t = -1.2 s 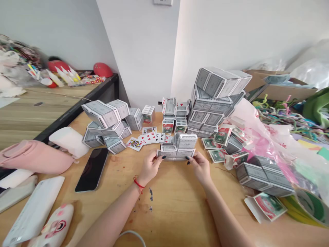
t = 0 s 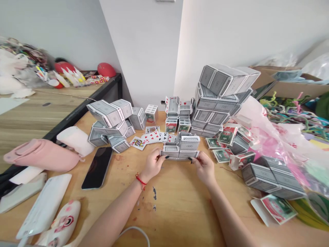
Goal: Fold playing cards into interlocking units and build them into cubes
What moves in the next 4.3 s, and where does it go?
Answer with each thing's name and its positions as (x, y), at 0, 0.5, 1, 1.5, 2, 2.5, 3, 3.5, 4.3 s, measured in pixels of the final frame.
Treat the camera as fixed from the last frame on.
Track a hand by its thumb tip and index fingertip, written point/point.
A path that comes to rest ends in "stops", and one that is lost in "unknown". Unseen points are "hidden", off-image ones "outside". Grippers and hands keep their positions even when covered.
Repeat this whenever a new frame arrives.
left hand: (166, 156)/(163, 160) (170, 160)/(167, 144) (172, 163)/(167, 149) (175, 167)/(178, 158) (175, 166)/(178, 157) (176, 166)/(177, 156) (175, 166)/(176, 155) (176, 170)/(179, 162) (176, 169)/(178, 162)
right hand: (193, 158)/(193, 163) (192, 157)/(193, 162) (183, 164)/(201, 144) (178, 170)/(201, 146) (181, 168)/(205, 147) (182, 168)/(205, 148) (180, 168)/(203, 148) (178, 173)/(198, 148) (178, 169)/(196, 149)

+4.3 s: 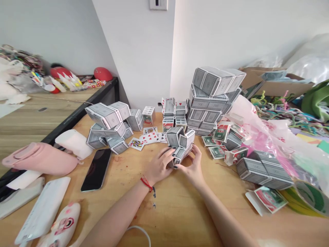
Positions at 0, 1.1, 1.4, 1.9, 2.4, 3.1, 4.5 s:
left hand: (174, 166)/(176, 160) (173, 167)/(178, 164) (174, 165)/(180, 164) (173, 166)/(180, 162) (175, 166)/(180, 162) (174, 166)/(180, 160) (175, 167)/(182, 164)
right hand: (176, 166)/(192, 146) (176, 165)/(190, 145) (179, 163)/(190, 144) (177, 163)/(190, 145) (177, 164)/(190, 145) (178, 163)/(191, 144) (184, 157)/(192, 144)

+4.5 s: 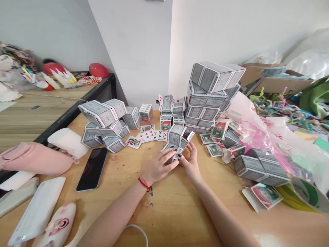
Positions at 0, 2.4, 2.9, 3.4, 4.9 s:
gray folded playing card assembly: (177, 140) (172, 153) (174, 151) (181, 148) (169, 157)
right hand: (181, 155)/(189, 142) (176, 168)/(178, 145) (181, 162)/(175, 149) (186, 155)/(178, 149) (179, 153)/(181, 137)

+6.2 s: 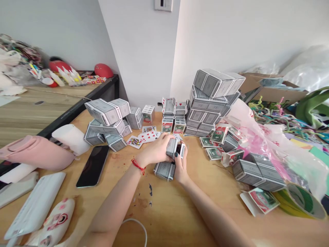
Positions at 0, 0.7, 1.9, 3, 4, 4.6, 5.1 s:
gray folded playing card assembly: (169, 157) (161, 151) (162, 152) (162, 151) (163, 151) (163, 150) (166, 146)
left hand: (173, 161)/(176, 141) (163, 151)/(166, 135) (164, 152)/(167, 135) (164, 153)/(166, 135) (167, 154)/(169, 136) (169, 153)/(170, 135) (173, 149)/(171, 132)
right hand: (177, 153)/(181, 141) (162, 152)/(169, 133) (169, 151)/(171, 134) (168, 149)/(169, 134) (170, 150)/(171, 138) (169, 149)/(170, 134) (172, 150)/(175, 129)

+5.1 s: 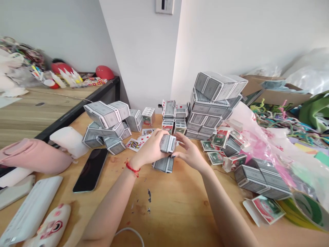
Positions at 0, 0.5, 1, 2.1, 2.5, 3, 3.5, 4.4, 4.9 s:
gray folded playing card assembly: (166, 151) (174, 135) (172, 134) (173, 139) (172, 138) (173, 139) (173, 140) (173, 140) (172, 137)
left hand: (173, 154)/(171, 137) (171, 147)/(180, 142) (165, 134)/(160, 127) (165, 135)/(166, 127) (165, 134)/(166, 127) (165, 135)/(166, 128) (165, 135)/(166, 129) (167, 136)/(170, 130) (163, 134)/(165, 128)
right hand: (172, 155)/(175, 133) (186, 136)/(177, 134) (183, 139)/(183, 127) (178, 155)/(176, 142) (179, 154)/(178, 139) (179, 153)/(178, 139) (180, 154)/(178, 140) (180, 153)/(177, 139) (178, 146)/(182, 133)

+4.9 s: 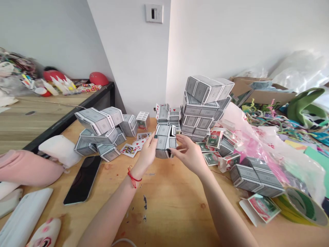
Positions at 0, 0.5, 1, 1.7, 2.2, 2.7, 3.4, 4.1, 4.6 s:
gray folded playing card assembly: (166, 141) (166, 142) (166, 142) (163, 141) (163, 141) (163, 140) (161, 151) (166, 153) (168, 152)
left hand: (157, 138)/(159, 132) (159, 139)/(162, 132) (161, 140)/(162, 131) (162, 140)/(163, 130) (163, 141)/(162, 131) (164, 142)/(159, 131) (162, 139)/(158, 132) (170, 155)/(167, 134) (172, 153)/(167, 134)
right hand: (171, 150)/(175, 136) (172, 144)/(178, 131) (176, 142)/(176, 129) (174, 143)/(174, 131) (173, 144)/(174, 131) (173, 145)/(173, 132) (174, 143)/(173, 133) (179, 142)/(175, 135) (180, 141)/(177, 134)

